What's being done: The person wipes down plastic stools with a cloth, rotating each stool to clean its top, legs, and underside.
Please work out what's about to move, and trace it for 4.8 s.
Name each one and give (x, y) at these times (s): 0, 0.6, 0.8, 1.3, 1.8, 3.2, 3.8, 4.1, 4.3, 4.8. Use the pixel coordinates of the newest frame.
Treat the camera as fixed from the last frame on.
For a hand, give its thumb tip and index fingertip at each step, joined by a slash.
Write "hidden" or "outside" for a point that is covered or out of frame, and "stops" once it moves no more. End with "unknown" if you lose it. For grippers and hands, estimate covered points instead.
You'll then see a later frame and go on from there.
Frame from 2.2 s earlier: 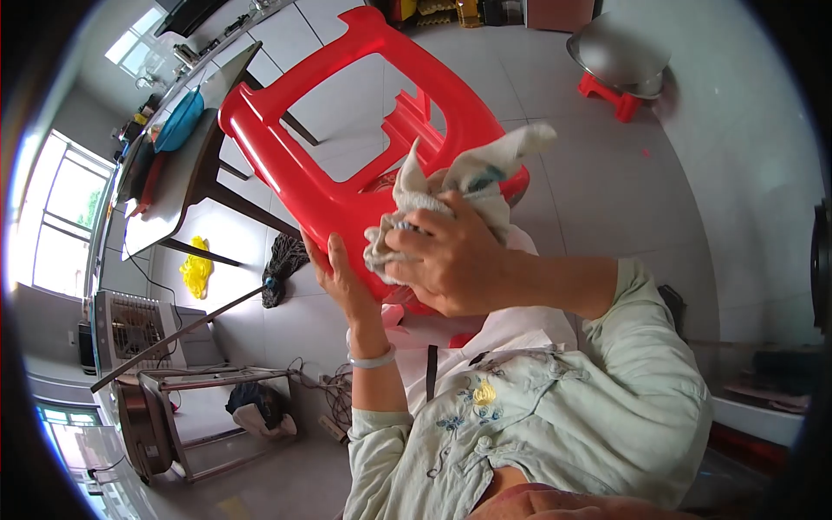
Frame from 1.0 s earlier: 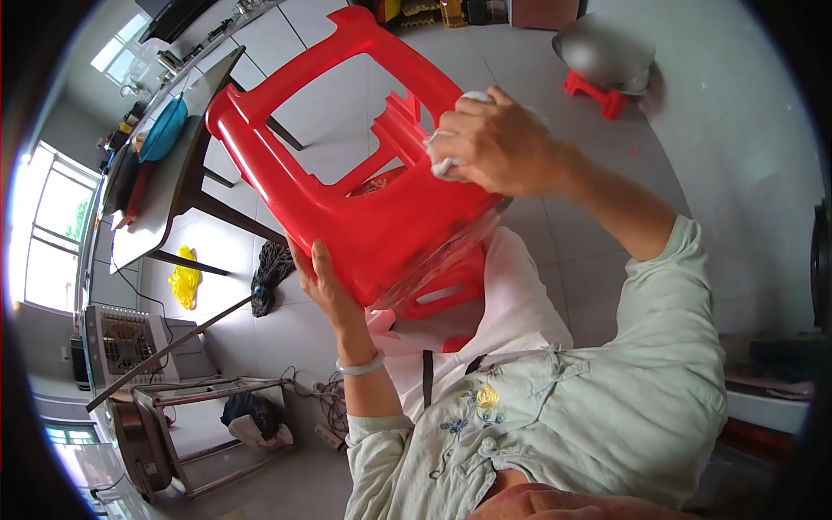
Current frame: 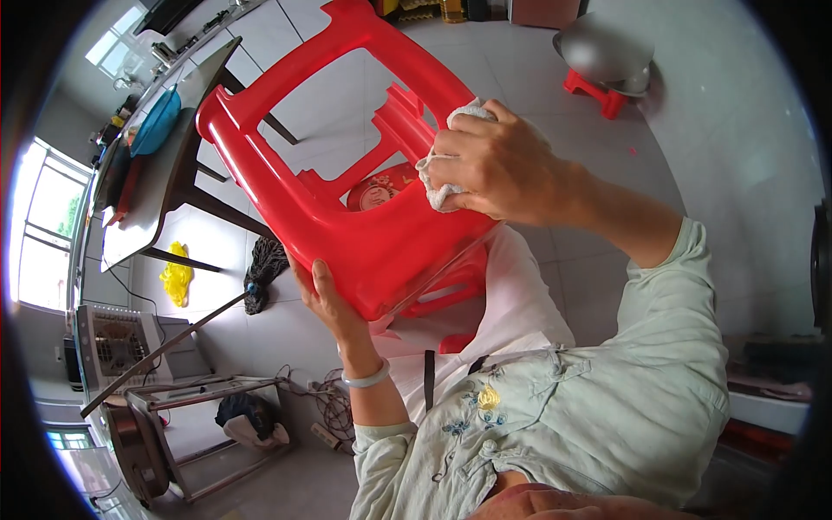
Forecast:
red plastic stool: (354, 175) (352, 177) (347, 178) (339, 183) (356, 171) (338, 167) (337, 198) (366, 215) (363, 203) (323, 190)
white cleaning cloth: (445, 162) (452, 138) (403, 171) (382, 188) (444, 86) (480, 116) (549, 198) (560, 238) (547, 172) (524, 200)
left hand: (310, 260)/(296, 236) (311, 257)/(290, 238) (317, 252)/(293, 232) (320, 256)/(292, 237) (317, 254)/(293, 235) (305, 272)/(284, 251) (267, 313)/(283, 280) (229, 271)/(261, 247) (214, 274)/(246, 239) (239, 285)/(249, 251)
right hand: (448, 199)/(445, 181) (450, 163)/(447, 143) (397, 202)/(391, 180) (380, 215)/(368, 194) (442, 92)/(429, 78) (466, 84)/(455, 84) (528, 214)/(507, 151) (517, 196)/(497, 175) (501, 125)/(484, 116) (487, 150)/(466, 149)

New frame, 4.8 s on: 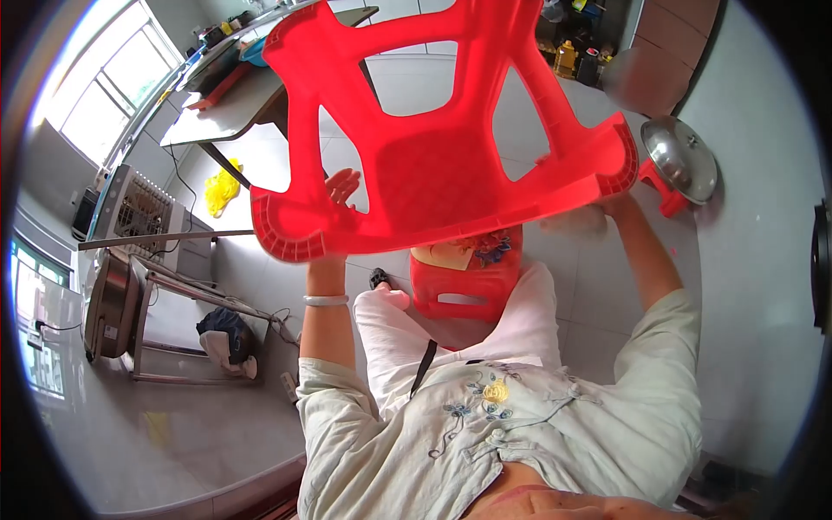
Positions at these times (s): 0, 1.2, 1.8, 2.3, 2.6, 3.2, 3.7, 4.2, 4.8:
red plastic stool: (435, 149) (478, 171) (479, 167) (490, 158) (479, 151) (480, 135) (487, 142) (480, 138) (490, 149)
white cleaning cloth: (576, 221) hidden hidden (536, 252) (490, 160) (487, 181) (516, 211) (475, 205) (427, 199)
left hand: (325, 190)/(343, 171) (393, 248)/(390, 225) (358, 121)/(367, 105) (419, 125)/(437, 102) (417, 137)/(438, 118) (432, 126)/(433, 120) (421, 147)/(437, 117) (425, 137)/(429, 134) (427, 138)/(430, 120)
right hand: (564, 172)/(547, 169) (546, 216)/(537, 207) (560, 210)/(558, 197) (548, 234)/(548, 220) (489, 141)/(490, 131) (483, 158)/(485, 147) (511, 230)/(517, 203) (455, 147)/(470, 143) (414, 218)/(410, 212)

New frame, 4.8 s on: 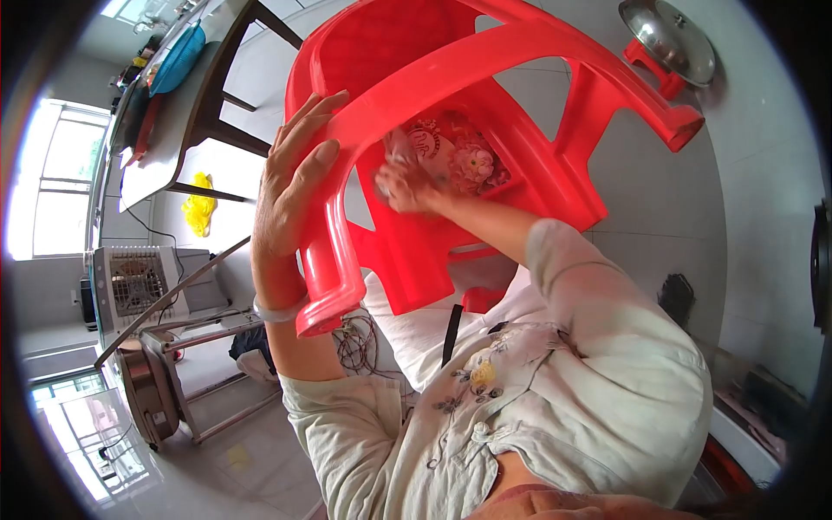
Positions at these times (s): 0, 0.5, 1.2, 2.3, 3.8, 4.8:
red plastic stool: (449, 117) (450, 129) (432, 141) (444, 159) (448, 160) (441, 156)
white cleaning cloth: (397, 162) (398, 198) (405, 180) (416, 208) (469, 214) (443, 191)
left hand: (339, 149)/(343, 103) (346, 153)/(349, 111) (339, 149)/(351, 118) (336, 155)/(351, 127) (342, 158)/(350, 123) (328, 139)/(343, 113)
right hand: (389, 191)/(383, 184) (401, 207)/(392, 203) (392, 208)/(392, 203) (405, 236)/(405, 234) (477, 219)/(477, 205) (402, 208)/(397, 203)

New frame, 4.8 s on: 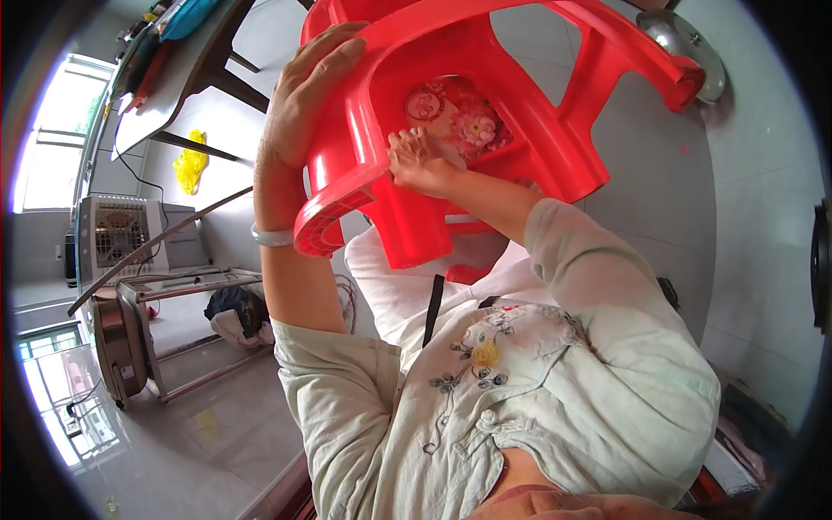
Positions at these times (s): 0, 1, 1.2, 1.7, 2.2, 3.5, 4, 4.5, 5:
red plastic stool: (455, 84) (454, 87) (459, 87) (452, 80) (455, 86) (456, 107) (446, 116) (442, 112) (443, 121)
white cleaning cloth: (442, 153) (431, 176) (429, 175) (390, 128) (431, 235) (404, 232) (427, 265) (425, 225) (422, 265)
left hand: (348, 49)/(364, 36) (343, 55)/(365, 36) (344, 54)/(363, 36) (340, 58)/(354, 36) (345, 52)/(361, 34) (365, 36)/(386, 29) (346, 44)/(369, 34) (349, 61)/(354, 35) (347, 56)/(361, 35)
right hand: (399, 165)/(394, 161) (406, 189)/(401, 172) (402, 178)/(399, 163) (378, 129)/(377, 124) (428, 249)/(420, 241) (395, 216)/(376, 203) (426, 262)/(405, 253) (395, 216)/(389, 206) (416, 265)/(400, 254)

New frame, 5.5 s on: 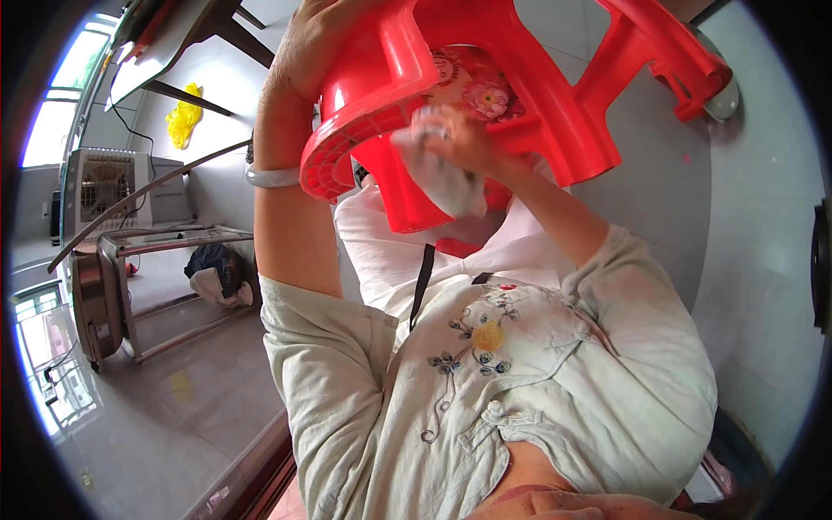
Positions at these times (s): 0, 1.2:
right hand: (424, 149)/(414, 137) (451, 172)/(445, 163)

